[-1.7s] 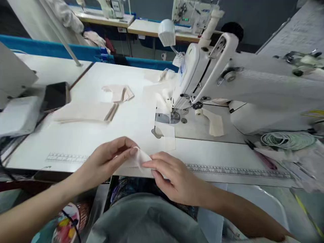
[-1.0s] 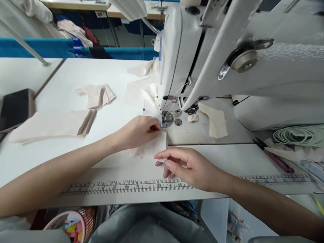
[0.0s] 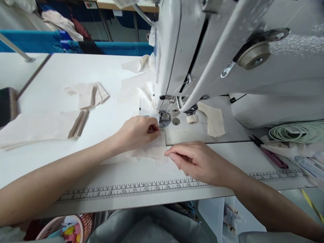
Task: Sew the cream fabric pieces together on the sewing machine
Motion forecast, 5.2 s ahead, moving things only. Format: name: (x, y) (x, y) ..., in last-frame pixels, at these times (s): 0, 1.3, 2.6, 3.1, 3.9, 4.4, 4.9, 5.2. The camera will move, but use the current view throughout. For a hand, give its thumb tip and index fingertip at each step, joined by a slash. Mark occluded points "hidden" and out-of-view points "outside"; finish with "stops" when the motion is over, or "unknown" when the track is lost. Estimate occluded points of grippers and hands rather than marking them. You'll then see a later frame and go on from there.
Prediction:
long cream fabric piece: (150, 148) (146, 144) (143, 135) (144, 135) (143, 142) (142, 141) (136, 147) (136, 147)
left hand: (157, 131)/(155, 134) (148, 134)/(144, 128) (155, 156)/(157, 156) (156, 157)/(156, 157) (146, 121)/(146, 112) (140, 104)/(136, 105) (122, 111)/(122, 108) (199, 173)/(200, 167)
right hand: (171, 154)/(166, 161) (164, 148)/(161, 134) (172, 141)/(161, 132) (173, 141)/(161, 132) (173, 141)/(161, 130) (177, 140)/(165, 131) (234, 117)/(225, 115) (244, 130)/(229, 120)

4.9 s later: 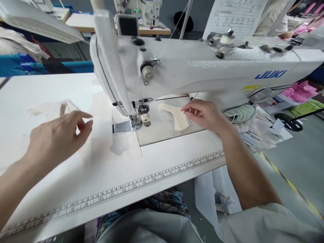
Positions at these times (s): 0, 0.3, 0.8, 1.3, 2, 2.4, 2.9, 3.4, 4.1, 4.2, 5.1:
long cream fabric piece: (117, 144) (117, 144) (117, 144) (117, 144) (117, 144) (117, 144) (117, 144) (117, 144) (117, 144) (117, 144) (114, 154)
sheer fabric piece: hidden hidden (179, 117) (189, 130) (142, 166) (121, 155) (125, 146) (126, 145) (128, 144) stops
left hand: (90, 121)/(91, 120) (159, 159)/(162, 155) (183, 161)/(182, 157) (150, 192)/(165, 182) (135, 164)/(130, 174) (121, 140)/(121, 143) (125, 131)/(123, 135) stops
right hand: (186, 112)/(181, 111) (198, 120)/(186, 115) (192, 116)/(185, 115) (194, 127)/(187, 129) (162, 175)/(150, 180) (136, 160)/(134, 164) (139, 152)/(136, 153) (140, 152)/(137, 153) (142, 151)/(138, 153) (143, 153)/(138, 153) (138, 146)/(134, 138)

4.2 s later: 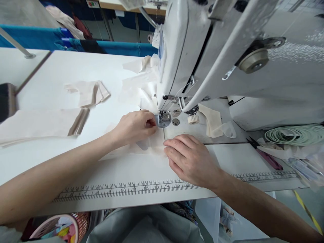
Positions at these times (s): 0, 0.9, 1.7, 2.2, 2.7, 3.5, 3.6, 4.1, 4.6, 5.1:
long cream fabric piece: (137, 146) (141, 147) (126, 129) (127, 125) (126, 124) (126, 122) (127, 123) (126, 120) (130, 122) (132, 123)
sheer fabric piece: (154, 141) (155, 143) (159, 137) (160, 136) (160, 134) (160, 132) (160, 132) (160, 133) (157, 126) (158, 126)
sheer fabric piece: (226, 130) (226, 130) (226, 130) (226, 130) (226, 130) hidden hidden hidden (174, 136) (172, 132)
left hand: (155, 126)/(152, 128) (153, 126)/(152, 127) (158, 147)/(159, 131) (158, 141)/(159, 126) (157, 141)/(157, 129) (157, 139)/(160, 124) (157, 139)/(160, 124) (156, 139)/(160, 126) (161, 148)/(162, 141) (158, 146)/(160, 142)
right hand: (171, 155)/(165, 153) (166, 146)/(162, 136) (165, 138)/(161, 128) (165, 134)/(161, 122) (165, 133)/(162, 123) (171, 127)/(170, 123) (176, 120)/(178, 122) (179, 115)/(182, 121) (173, 137)/(170, 138) (172, 143)/(169, 142)

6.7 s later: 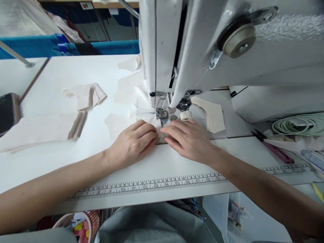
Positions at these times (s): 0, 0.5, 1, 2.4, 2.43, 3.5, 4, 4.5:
sheer fabric piece: (168, 124) (170, 126) (169, 124) (174, 129) (174, 129) stops
right hand: (165, 135)/(162, 132) (169, 140)/(166, 140) (166, 136)/(165, 139) (171, 147)/(170, 149) (171, 147)/(170, 149) (173, 147)/(169, 147) (173, 146)/(167, 144) (173, 145)/(166, 144)

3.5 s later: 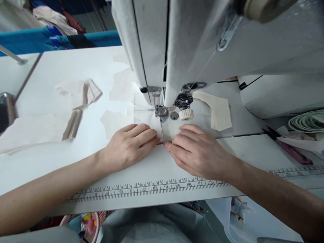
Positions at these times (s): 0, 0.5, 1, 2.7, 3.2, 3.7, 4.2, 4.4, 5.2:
long cream fabric piece: (127, 119) (126, 119) (126, 119) (123, 123) (126, 123) (135, 122) (127, 125) (127, 123) (125, 115)
sheer fabric piece: (151, 122) (151, 120) (151, 120) (145, 122) (143, 125) (150, 123) (148, 124) (147, 123) (144, 114)
sheer fabric piece: (172, 128) (171, 126) (171, 126) hidden hidden hidden (169, 127) (170, 127) (167, 121)
left hand: (155, 141)/(157, 140) (157, 141)/(159, 140) (157, 141)/(159, 140) (158, 146)/(159, 145) (155, 152)/(157, 153) (155, 160)/(153, 159) (157, 154)/(159, 146) (157, 152)/(159, 145) (154, 141)/(157, 132)
right hand: (173, 148)/(169, 148) (173, 146)/(166, 144) (173, 146)/(165, 144) (171, 152)/(161, 149) unknown

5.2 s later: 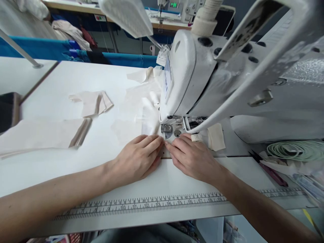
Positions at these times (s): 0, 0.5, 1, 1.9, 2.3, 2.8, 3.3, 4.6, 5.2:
long cream fabric piece: (137, 128) (136, 125) (137, 123) (136, 119) (151, 111) (138, 109) stops
sheer fabric piece: (153, 130) (153, 124) (152, 122) (152, 116) (155, 116) stops
small cream fabric piece: hidden hidden hidden hidden hidden (87, 107) (84, 105) (153, 149) (158, 149)
left hand: (161, 155)/(163, 147) (159, 147)/(163, 138) (157, 146)/(163, 137) (157, 143)/(162, 131) (153, 106)/(155, 100) (96, 95)/(98, 97) (85, 108)/(85, 110) (156, 178)/(160, 162) (155, 184)/(160, 162)
right hand: (172, 151)/(166, 145) (172, 144)/(164, 134) (179, 141)/(174, 137) (183, 131)/(186, 135) (204, 124)/(199, 126) (201, 129)/(196, 126) unknown

